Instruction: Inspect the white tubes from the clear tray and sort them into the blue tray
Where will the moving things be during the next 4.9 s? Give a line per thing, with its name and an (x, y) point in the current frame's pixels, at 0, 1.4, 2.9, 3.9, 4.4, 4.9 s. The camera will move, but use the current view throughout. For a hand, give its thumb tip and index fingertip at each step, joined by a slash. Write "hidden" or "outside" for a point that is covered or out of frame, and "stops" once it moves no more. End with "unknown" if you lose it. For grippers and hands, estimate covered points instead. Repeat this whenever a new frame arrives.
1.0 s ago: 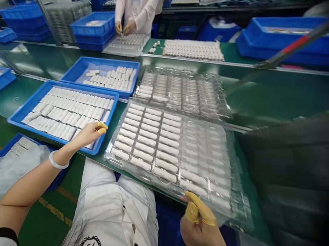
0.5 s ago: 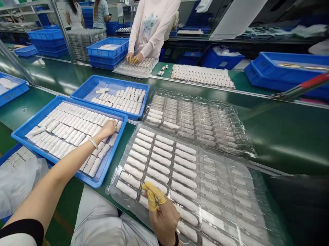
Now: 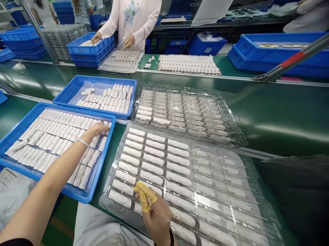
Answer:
white tube: hidden (123, 188) (120, 181) (121, 190) (119, 186) (120, 187)
white tube: hidden (138, 194) (141, 192) (150, 206) (145, 201) (145, 201)
right hand: (144, 194)/(137, 184) (132, 195)/(135, 183) (142, 182)/(138, 187) (151, 193)/(139, 196) (157, 179)/(136, 180) (148, 191)/(139, 186)

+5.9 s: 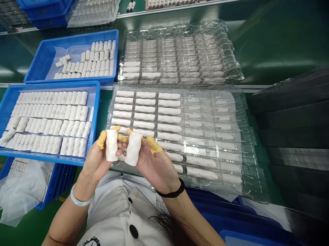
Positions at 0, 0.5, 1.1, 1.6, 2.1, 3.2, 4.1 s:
white tube: (112, 145) (114, 145) (113, 145) (117, 147) (117, 146) (116, 145) (133, 146)
white tube: (133, 149) (142, 152) (138, 150) (139, 150) (143, 151) (139, 148) (154, 147)
left hand: (105, 130)/(120, 131) (112, 131)/(124, 133) (107, 131)/(122, 133) (111, 131)/(124, 133) (112, 131)/(126, 137) (112, 131)/(125, 134) (129, 139)/(128, 130)
right hand: (143, 133)/(129, 133) (139, 139)/(133, 141) (147, 129)/(129, 131) (143, 134)/(133, 133) (146, 130)/(130, 135) (143, 134)/(130, 131) (132, 145)/(137, 142)

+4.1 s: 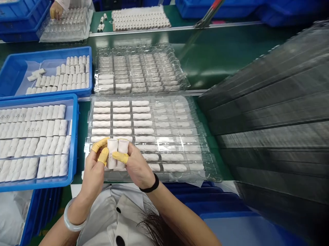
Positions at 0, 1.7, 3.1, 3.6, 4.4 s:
white tube: (112, 153) (160, 103) stops
white tube: (122, 153) (160, 108) (158, 110) stops
white tube: (56, 111) hidden (93, 160) (92, 160) (95, 155)
white tube: (62, 111) hidden (111, 158) (110, 158) (117, 153)
left hand: (110, 146)/(108, 138) (73, 107)/(68, 105) (98, 162)/(102, 147) (97, 162)/(100, 145) (94, 151)/(99, 147)
right hand: (111, 153)/(117, 149) (165, 111)/(159, 104) (107, 161)/(101, 147) (105, 161)/(99, 147) (115, 142)/(107, 146)

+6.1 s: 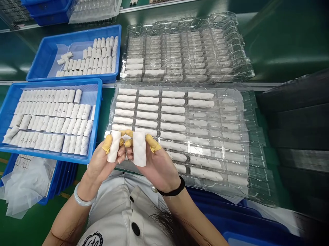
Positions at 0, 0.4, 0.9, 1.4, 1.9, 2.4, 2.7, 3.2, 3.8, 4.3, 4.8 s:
white tube: (114, 146) (117, 146) (117, 146) (118, 145) (117, 144) (118, 144) (118, 144) (123, 146) (120, 144) (122, 146) (118, 144)
white tube: (139, 148) (142, 150) (138, 148) (142, 149) (140, 148) (140, 148) (142, 146) (149, 150) (142, 147) (146, 149) (140, 146)
left hand: (112, 132)/(124, 145) (112, 132)/(127, 134) (111, 133)/(125, 137) (116, 133)/(126, 140) (114, 132)/(126, 139) (112, 132)/(126, 135) (114, 132)/(126, 137) (119, 134)/(127, 138) (115, 133)/(129, 136) (117, 135)/(129, 137) (111, 135)/(126, 138)
right hand: (143, 132)/(128, 134) (142, 140)/(135, 144) (150, 130)/(131, 128) (146, 134)/(136, 139) (152, 130)/(132, 131) (146, 133)/(131, 132) (145, 134)/(133, 133) (145, 136)/(137, 143) (150, 130)/(132, 132) (144, 138)/(139, 141) (151, 129)/(132, 129)

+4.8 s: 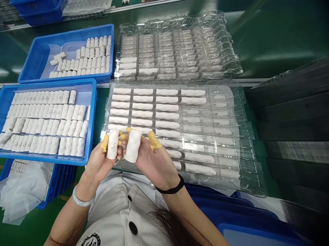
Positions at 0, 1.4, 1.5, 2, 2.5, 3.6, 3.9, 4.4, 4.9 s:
white tube: (113, 144) (194, 104) (200, 100) (190, 107) stops
white tube: (133, 146) (213, 109) (214, 104) (191, 116) (193, 118) stops
white tube: (66, 97) (66, 97) (66, 97) (66, 97) (66, 97) (105, 144) (110, 150) stops
white tube: (72, 97) (72, 97) (72, 97) (72, 97) (72, 97) (118, 145) (126, 153) stops
left hand: (107, 135)/(122, 138) (117, 140)/(120, 134) (111, 138)/(114, 134) (82, 126)/(85, 124) (74, 101)/(68, 99) (108, 146)/(115, 141) (109, 155)/(112, 139) (111, 153)/(113, 138) (113, 154)/(115, 141)
right hand: (145, 127)/(127, 128) (183, 114)/(187, 105) (198, 110)/(195, 102) (193, 121)/(186, 109) (194, 119)/(190, 103) (110, 148)/(110, 143) (117, 154)/(115, 143) (119, 153)/(115, 142) (122, 152)/(117, 141)

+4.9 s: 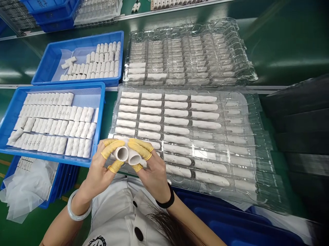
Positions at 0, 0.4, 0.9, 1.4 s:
white tube: (121, 153) (113, 157) (121, 174) (126, 179)
left hand: (121, 158)/(124, 145) (126, 163)/(127, 149) (125, 169)/(132, 156) (124, 166)/(128, 164)
right hand: (130, 156)/(126, 144) (130, 167)/(127, 151) (140, 164)/(152, 157) (141, 170)/(139, 163)

